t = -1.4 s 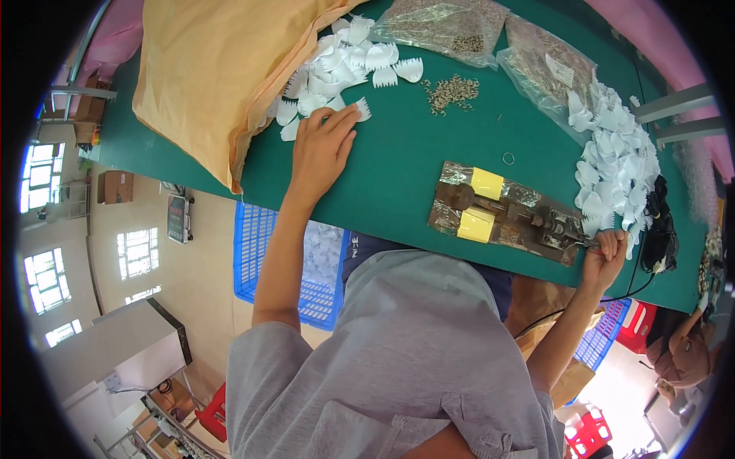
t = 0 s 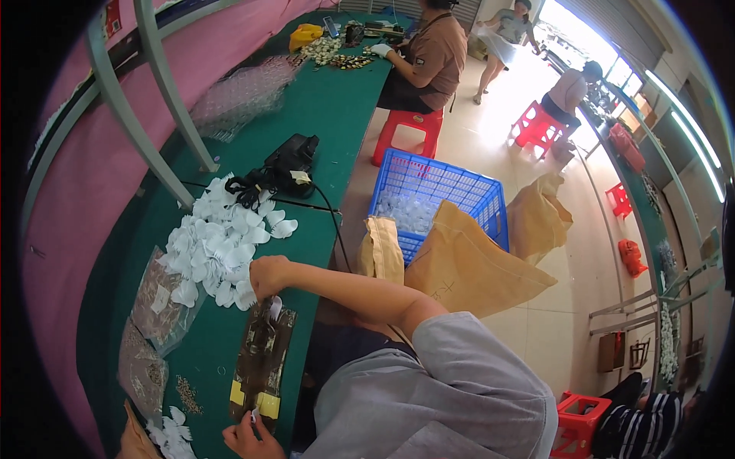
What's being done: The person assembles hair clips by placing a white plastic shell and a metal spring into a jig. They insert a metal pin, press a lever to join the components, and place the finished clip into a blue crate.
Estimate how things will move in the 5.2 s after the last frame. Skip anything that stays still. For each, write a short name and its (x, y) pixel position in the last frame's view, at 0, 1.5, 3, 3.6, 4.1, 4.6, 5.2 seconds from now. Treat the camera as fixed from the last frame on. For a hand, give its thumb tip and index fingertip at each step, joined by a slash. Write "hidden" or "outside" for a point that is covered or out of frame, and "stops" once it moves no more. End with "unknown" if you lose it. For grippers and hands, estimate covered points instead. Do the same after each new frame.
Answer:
white plastic clip shell: (255, 415) (247, 403) (262, 392) stops
white plastic clip shell: hidden hidden (233, 288) (231, 383) (238, 391) (248, 392) (250, 391)
left hand: (256, 413)/(251, 413) (248, 408)/(238, 405) (265, 397)/(255, 396) (261, 399)/(238, 397) (263, 396)/(224, 396) (263, 395)/(224, 394) (268, 395)/(229, 392)
right hand: (263, 303)/(263, 296) (234, 305)/(232, 302) (237, 283)/(226, 280) (230, 372)/(221, 377) (240, 386)/(233, 386) (245, 388)/(246, 383) (257, 390)/(250, 386)

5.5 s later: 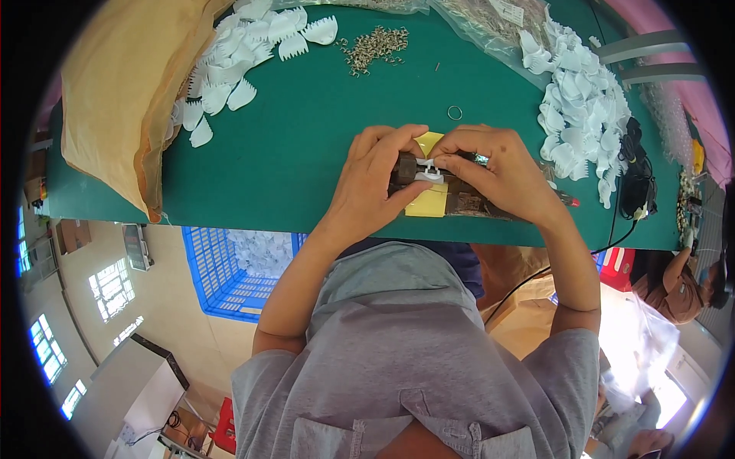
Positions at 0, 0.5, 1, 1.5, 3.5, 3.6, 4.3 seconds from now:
small metal spring: hidden hidden (411, 89) (442, 95) (434, 168) stops
left hand: (420, 184)/(422, 127) (423, 188)/(426, 144) (431, 188)/(431, 146) (424, 184)/(426, 143) (429, 184)/(424, 160) stops
right hand: (444, 163)/(440, 156) (398, 87)/(399, 82) (414, 91)/(420, 92) (456, 94)/(459, 90) (438, 169)/(440, 152) (435, 169)/(437, 151) (531, 145)/(527, 140)

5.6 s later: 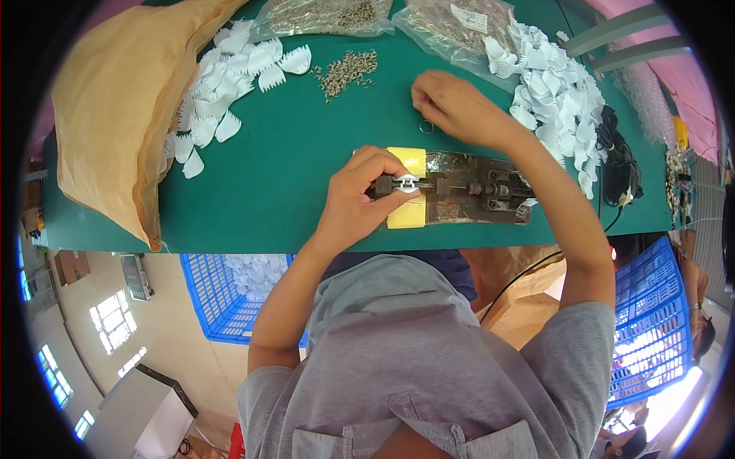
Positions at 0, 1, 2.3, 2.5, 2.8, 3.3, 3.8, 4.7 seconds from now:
white plastic clip shell: (227, 127) (227, 127) (232, 122) (225, 112) (387, 200) hidden hidden (413, 193)
small metal spring: hidden hidden hidden hidden hidden (371, 81) (405, 97) (425, 118)
left hand: (409, 195)/(401, 178) (414, 197)/(405, 181) (226, 147)/(228, 126) (214, 132)/(218, 114) (345, 209)/(372, 197) (405, 215)/(417, 196) (398, 205)/(414, 194) (396, 199)/(409, 183)
right hand: (419, 105)/(427, 101) (562, 194)/(559, 188) (578, 183)/(570, 183) (576, 183)/(567, 182) (532, 134)/(536, 125) (377, 82)/(375, 73) (406, 98)/(405, 89) (505, 143)/(500, 133)

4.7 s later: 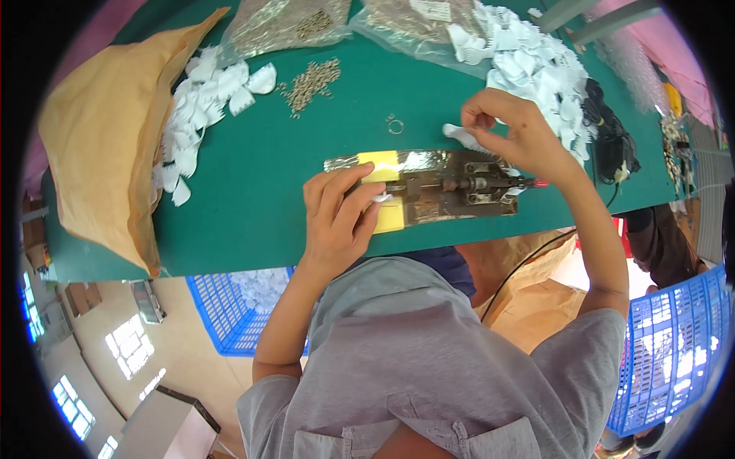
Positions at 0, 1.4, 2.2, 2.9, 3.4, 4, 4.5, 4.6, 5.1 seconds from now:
white plastic clip shell: (458, 134) (375, 184) (385, 185) stops
small metal spring: (390, 118) (390, 118) (391, 115) (386, 127) (380, 189) stops
left hand: (373, 204)/(380, 187) (378, 205)/(353, 141) (381, 207)/(377, 185) stops
right hand: (477, 131)/(470, 122) (386, 180)/(389, 176) (400, 114)/(399, 110) (392, 127)/(392, 124) (392, 189)/(390, 184) (393, 188)/(394, 181) (392, 188)/(392, 182) (391, 190)/(392, 186) (388, 189)/(387, 180)

